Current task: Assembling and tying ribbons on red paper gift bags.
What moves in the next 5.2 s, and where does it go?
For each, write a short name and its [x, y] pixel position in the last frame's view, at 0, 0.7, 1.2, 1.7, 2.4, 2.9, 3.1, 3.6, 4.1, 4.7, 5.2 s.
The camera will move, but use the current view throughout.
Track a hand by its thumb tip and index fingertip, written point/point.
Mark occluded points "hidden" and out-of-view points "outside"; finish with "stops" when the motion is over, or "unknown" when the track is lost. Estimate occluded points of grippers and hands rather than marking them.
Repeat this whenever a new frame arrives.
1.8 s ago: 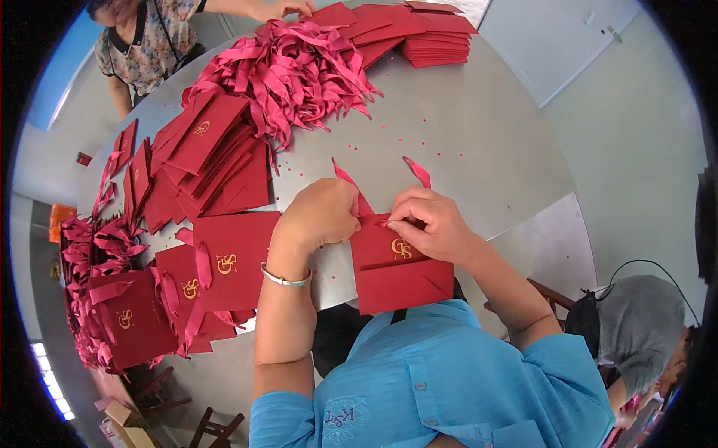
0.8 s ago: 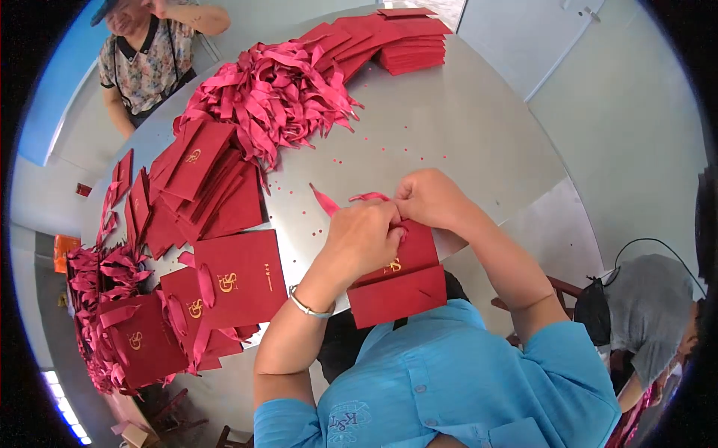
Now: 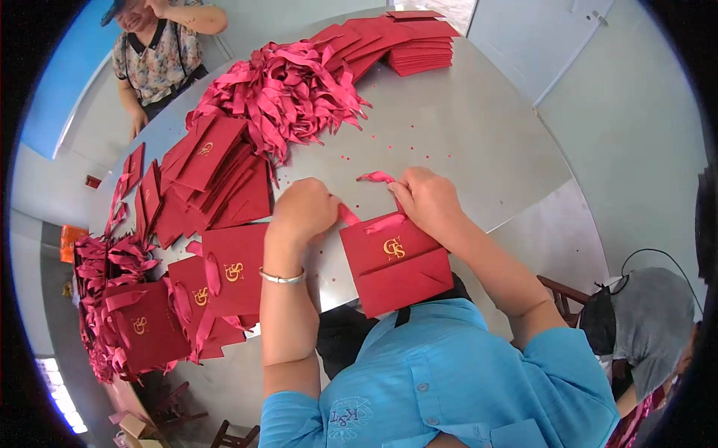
left hand: [326, 198]/[322, 206] [351, 193]/[344, 171] [363, 193]/[350, 172] [364, 192]/[350, 171] [406, 272]/[393, 233] [409, 305]/[400, 244] [408, 306]/[400, 245] [405, 311]/[399, 249] [399, 315]/[398, 258] [394, 317]/[398, 262] [393, 291]/[397, 251]
right hand: [394, 186]/[407, 189] [377, 176]/[390, 169] [368, 162]/[370, 156] [359, 162]/[363, 152] [354, 164]/[357, 157] [356, 161]/[359, 156] [355, 165]/[361, 156] [364, 135]/[370, 122] [345, 169]/[350, 144] stops

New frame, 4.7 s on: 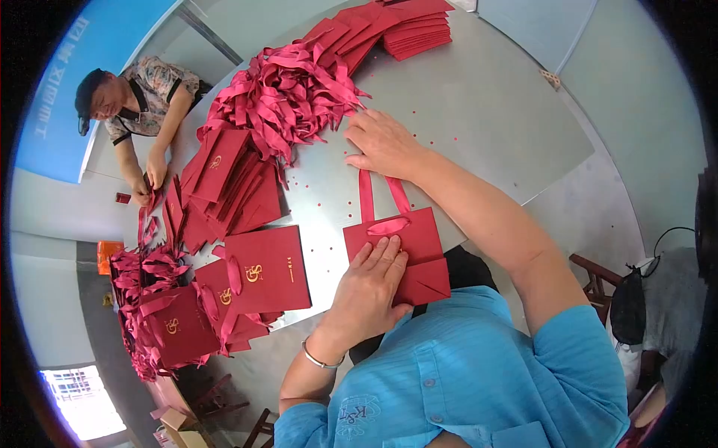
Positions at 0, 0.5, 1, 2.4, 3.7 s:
red paper gift bag with gold logo: [406, 259] [399, 257] [402, 260] [349, 198] [365, 217]
pink ribbon handle: [388, 226] [387, 225] [385, 224] [317, 147] [342, 145]
left hand: [404, 309]/[404, 254] [404, 282]/[405, 242] [403, 294]/[405, 240] [397, 248]/[413, 239] [351, 169]/[346, 166]
right hand: [351, 161]/[354, 139] [351, 160]/[352, 137] [351, 147]/[357, 119] [356, 148]/[349, 141] [365, 176]/[363, 168]

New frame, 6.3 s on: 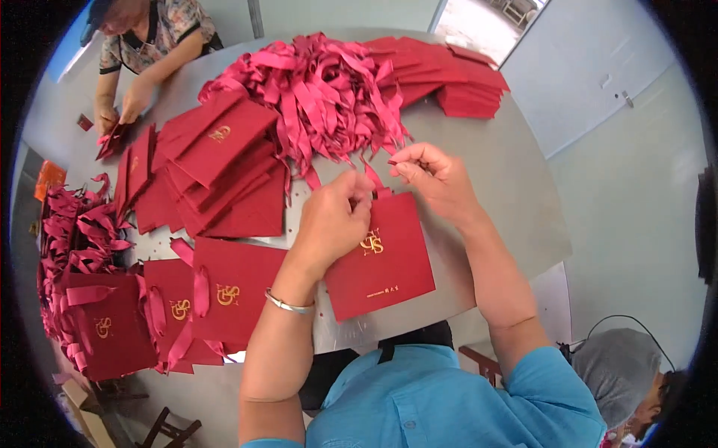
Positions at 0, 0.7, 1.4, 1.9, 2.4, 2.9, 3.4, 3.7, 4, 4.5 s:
pink ribbon handle: [395, 164] [378, 183] [376, 187] [374, 185] [376, 190] [373, 194] [376, 192] [372, 195] stops
left hand: [363, 200]/[364, 188] [367, 200]/[368, 181] [376, 222]/[377, 210] [373, 219]/[377, 188] [373, 219]/[371, 188] [373, 223]/[368, 191] [375, 219]/[367, 183] [375, 220]/[365, 188] [378, 220]/[369, 192] [381, 219]/[379, 199]
right hand: [401, 164]/[394, 159] [387, 185]/[384, 180] [386, 183]/[382, 181] [385, 185]/[382, 182] [386, 188]/[384, 185] [383, 193]/[382, 189] [385, 190]/[386, 187] [383, 192]/[384, 188] stops

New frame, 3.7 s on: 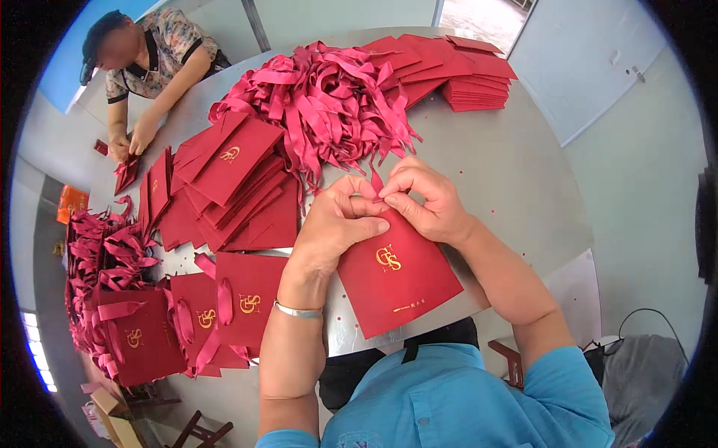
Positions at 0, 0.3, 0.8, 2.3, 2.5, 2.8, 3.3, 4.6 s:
red paper gift bag with gold logo: [397, 270] [397, 270] [392, 270] [390, 269] [392, 268] [393, 268] [395, 267] [407, 294]
pink ribbon handle: [376, 180] [376, 180] [374, 179] [374, 187] [375, 185] [375, 185] [375, 185] [359, 210]
pink ribbon handle: [379, 200] [377, 201] [377, 200] hidden [480, 225] [479, 225] hidden [437, 257]
left hand: [384, 225]/[372, 194] [387, 225]/[376, 197] [391, 223]/[388, 204] [378, 217]/[381, 212] [379, 217]/[382, 214] [381, 217]/[384, 214] [381, 218]/[388, 212] [415, 257]/[414, 250]
right hand: [390, 196]/[390, 193] [389, 200]/[389, 196] [388, 199]/[389, 196] [398, 217]/[399, 217] [399, 220]/[397, 219] [397, 217]/[399, 219] [399, 217]/[397, 214] [423, 239]/[404, 239]

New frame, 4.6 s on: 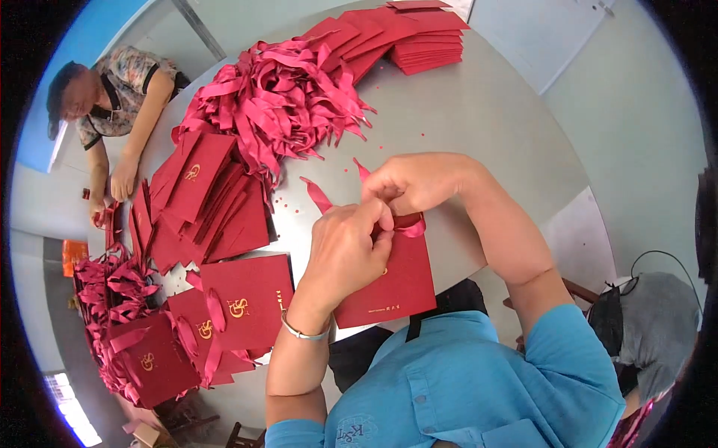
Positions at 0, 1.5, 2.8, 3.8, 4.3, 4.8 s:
left hand: [385, 233]/[380, 226] [374, 231]/[366, 222] [376, 234]/[376, 223] stops
right hand: [392, 212]/[373, 216] [369, 158]/[370, 149] [360, 161]/[359, 153] [360, 156]/[358, 151] [358, 150]/[357, 147] [361, 145]/[360, 140]

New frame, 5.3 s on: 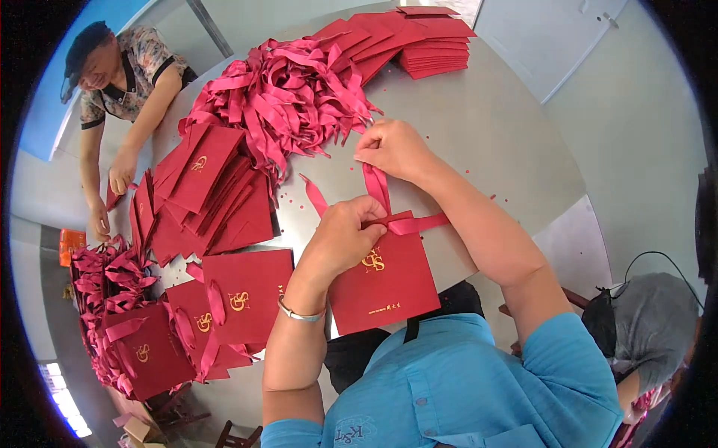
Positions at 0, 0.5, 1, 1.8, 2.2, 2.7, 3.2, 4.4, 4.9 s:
pink ribbon handle: [315, 196] [316, 196] [315, 197] [316, 194] [319, 195] [317, 197] [320, 194] [309, 198] [373, 180]
pink ribbon handle: [408, 225] [410, 225] [410, 225] [411, 213] [401, 225] [374, 244] [366, 201] [394, 210] [388, 194]
left hand: [380, 229]/[381, 220] [379, 229]/[381, 220] [379, 229]/[380, 220] [382, 221]/[389, 209] [384, 219]/[386, 208] [393, 228]/[386, 219] [386, 213]/[389, 208] [364, 204]/[373, 187] [350, 212]/[366, 192]
right hand: [360, 153]/[365, 149] [362, 151]/[366, 147] [373, 115]/[376, 121] [438, 217]/[438, 206] [435, 231]/[421, 227] [382, 244]/[353, 235] [361, 199]/[353, 186] [394, 197]/[388, 193] [395, 202]/[390, 198]

